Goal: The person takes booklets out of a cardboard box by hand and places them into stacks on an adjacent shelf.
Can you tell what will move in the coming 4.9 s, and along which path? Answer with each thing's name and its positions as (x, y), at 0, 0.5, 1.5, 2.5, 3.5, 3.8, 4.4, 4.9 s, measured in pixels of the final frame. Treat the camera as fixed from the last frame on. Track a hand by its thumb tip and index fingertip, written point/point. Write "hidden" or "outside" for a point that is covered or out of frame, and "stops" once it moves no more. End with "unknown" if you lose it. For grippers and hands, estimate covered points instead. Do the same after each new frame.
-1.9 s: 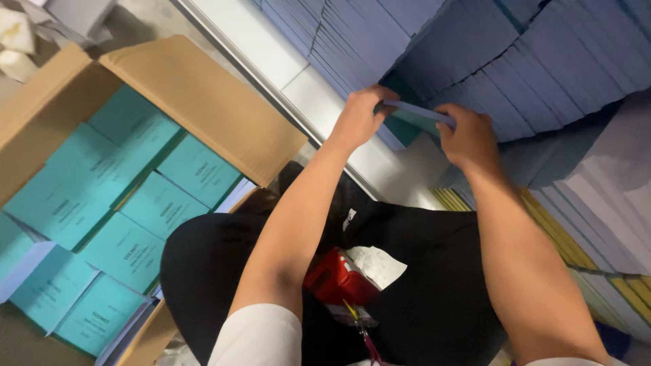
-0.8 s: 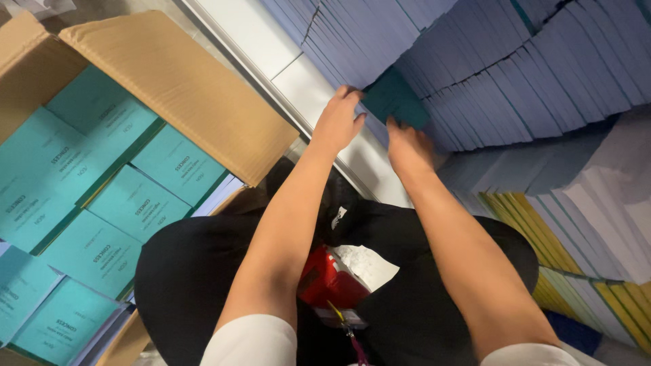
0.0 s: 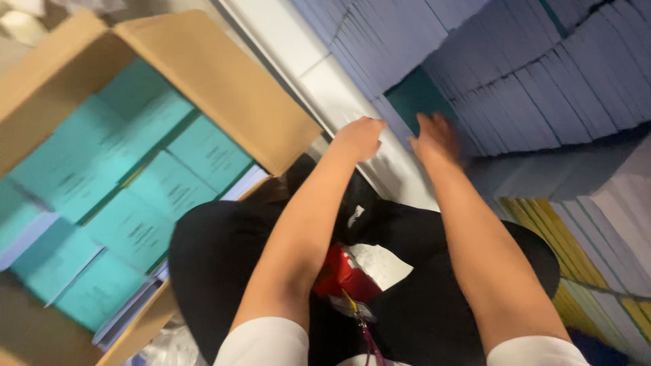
bundle of teal booklets: (57, 260) (57, 260) (57, 260) (57, 260) (18, 267) (12, 298) outside (108, 190)
left hand: (374, 143)/(383, 127) (353, 159)/(364, 144) (76, 320)/(66, 305) (91, 282)/(58, 272) (6, 291)/(4, 287) outside outside (2, 264)/outside
right hand: (408, 138)/(421, 112) (350, 135)/(346, 122) (13, 302)/outside (98, 266)/(83, 250) (77, 277)/(6, 236) (70, 297)/outside outside (159, 85)/(78, 156)

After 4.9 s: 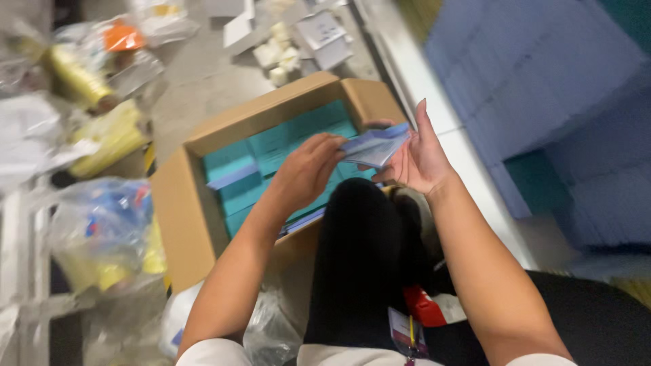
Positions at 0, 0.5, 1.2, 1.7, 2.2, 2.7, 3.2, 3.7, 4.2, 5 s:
bundle of teal booklets: (372, 147) (537, 164) (602, 195) (584, 199) (592, 194) (579, 191) (583, 186) (547, 178) stops
left hand: (338, 155)/(345, 142) (500, 168)/(505, 153) (573, 183)/(581, 172) (558, 176)/(577, 174) (547, 180)/(560, 183) (539, 192)/(542, 174) (533, 189)/(545, 172) (514, 180)/(532, 173) (452, 158)/(473, 142) (246, 179)/(235, 168)
right hand: (430, 102)/(368, 126) (621, 137)/(548, 157) (609, 216)/(613, 206) (604, 225)/(602, 209) (578, 236)/(583, 231) (579, 226)/(590, 222) (573, 224)/(591, 208) (561, 218)/(577, 201) (467, 169)/(474, 167) (289, 166)/(289, 162)

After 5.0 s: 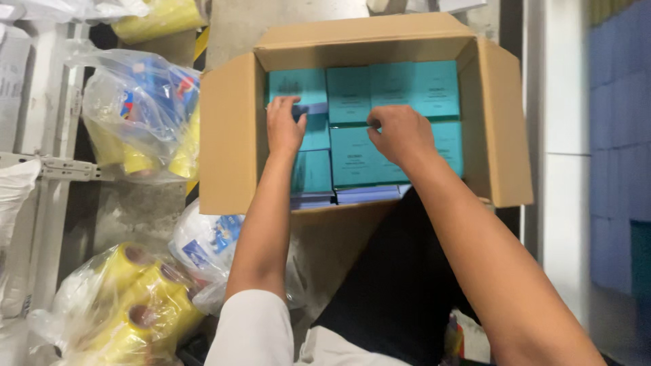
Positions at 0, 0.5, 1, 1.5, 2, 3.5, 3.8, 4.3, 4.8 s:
bundle of teal booklets: (300, 86) (309, 92) (310, 90) (374, 128) (620, 224) outside outside outside outside
left hand: (305, 117)/(299, 101) (304, 114)/(305, 98) (303, 104)/(305, 95) (377, 130)/(380, 122) (576, 214)/(593, 201) outside (650, 278)/outside (616, 272)/outside (609, 267)/(637, 266)
right hand: (372, 129)/(373, 123) (361, 124)/(361, 117) (361, 127)/(360, 113) (395, 129)/(387, 110) (624, 239)/(639, 225) outside outside (643, 307)/outside (621, 289)/outside

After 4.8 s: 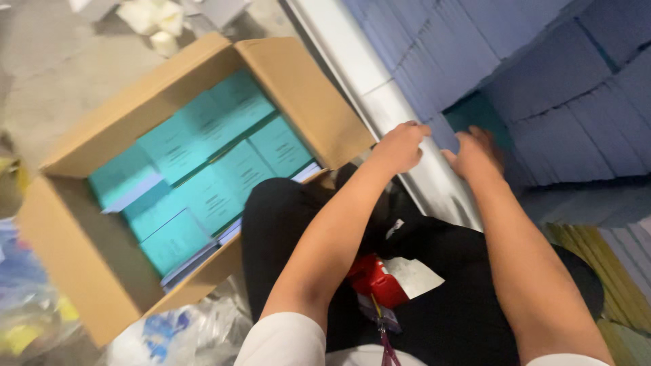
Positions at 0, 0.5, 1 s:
left hand: (414, 150)/(428, 136) (295, 190)/(307, 166) (140, 270)/(135, 256)
right hand: (444, 155)/(457, 134) (336, 134)/(337, 126) (153, 220)/(148, 211)

